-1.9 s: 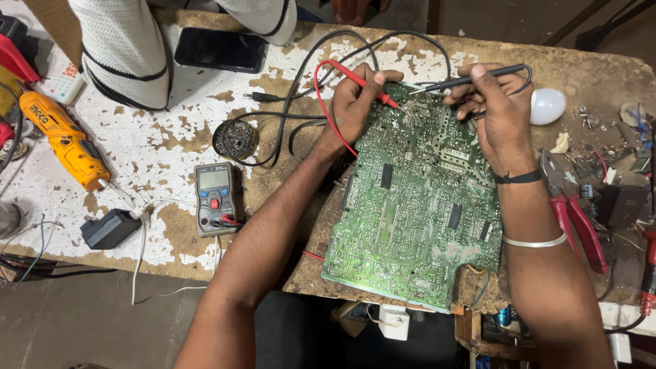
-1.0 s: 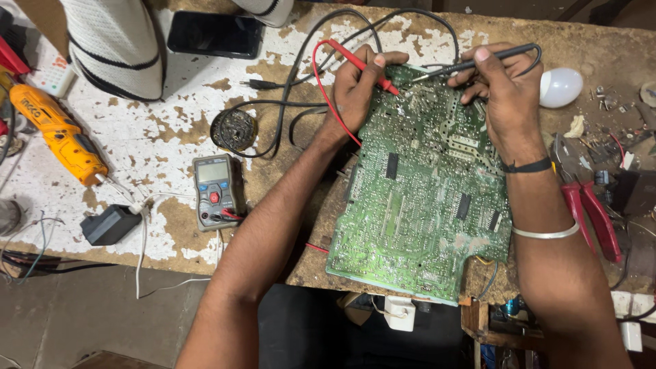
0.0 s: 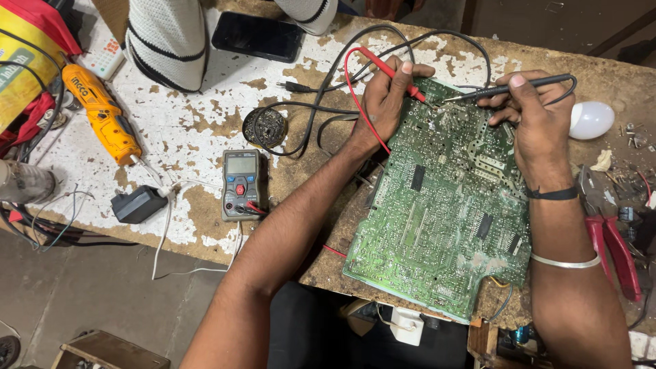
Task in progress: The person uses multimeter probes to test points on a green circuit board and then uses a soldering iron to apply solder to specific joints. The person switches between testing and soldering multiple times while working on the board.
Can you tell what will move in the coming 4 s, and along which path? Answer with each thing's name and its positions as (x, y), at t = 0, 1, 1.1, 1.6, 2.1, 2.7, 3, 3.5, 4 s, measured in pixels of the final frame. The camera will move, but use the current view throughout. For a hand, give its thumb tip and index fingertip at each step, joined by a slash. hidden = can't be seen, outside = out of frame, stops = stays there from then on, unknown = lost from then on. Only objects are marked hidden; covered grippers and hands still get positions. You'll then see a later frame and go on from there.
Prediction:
red multimeter probe: (396, 77) (397, 76) (398, 77) (398, 78) (388, 82) (388, 88) (390, 93) (392, 95) (385, 88)
black multimeter probe: (508, 89) (510, 88) (509, 88) (509, 93) (505, 98) (482, 102) (468, 107) (466, 107) (495, 99)
left hand: (406, 65)/(424, 78) (409, 63)/(412, 85) (413, 62)/(420, 83) (411, 66)/(417, 85) (400, 72)/(409, 84) (392, 77)/(412, 84) (393, 81)/(407, 88) (395, 82)/(397, 99) (396, 77)/(402, 93)
right hand: (516, 77)/(503, 84) (518, 75)/(505, 84) (516, 74)/(504, 81) (491, 94)/(496, 86) (488, 94)/(487, 90) (484, 99)/(482, 99) (484, 99)/(481, 101) (482, 100)/(480, 103) (484, 98)/(481, 95)

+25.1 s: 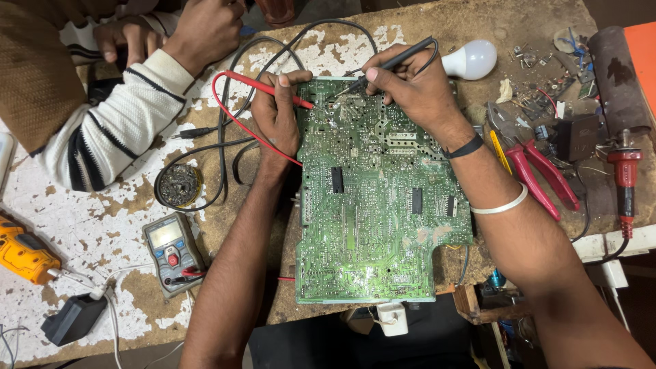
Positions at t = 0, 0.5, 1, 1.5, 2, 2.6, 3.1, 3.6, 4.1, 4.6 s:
red multimeter probe: (274, 91) (273, 91) (307, 95) (315, 97) (317, 102) (321, 102) (321, 105) (308, 111) (311, 115) (322, 113)
black multimeter probe: (384, 69) (441, 53) (392, 97) (389, 99) (389, 112) (388, 110) (386, 110) (378, 117) (369, 121) (389, 111)
left hand: (281, 77)/(292, 96) (274, 76)/(295, 87) (328, 97)/(326, 89) (335, 103)/(329, 95) (351, 108)/(350, 93) (352, 107)/(353, 92) (351, 108)/(348, 100) (337, 103)/(330, 121) (346, 114)/(340, 106) (358, 113)/(358, 103)
right hand: (368, 74)/(366, 71) (439, 36)/(419, 61) (362, 95)/(365, 88) (362, 98)/(365, 87) (363, 102)/(364, 94) (362, 104)/(365, 90) (374, 108)/(362, 96) (371, 116)/(372, 101) (374, 115)/(368, 101) (368, 114)/(367, 99)

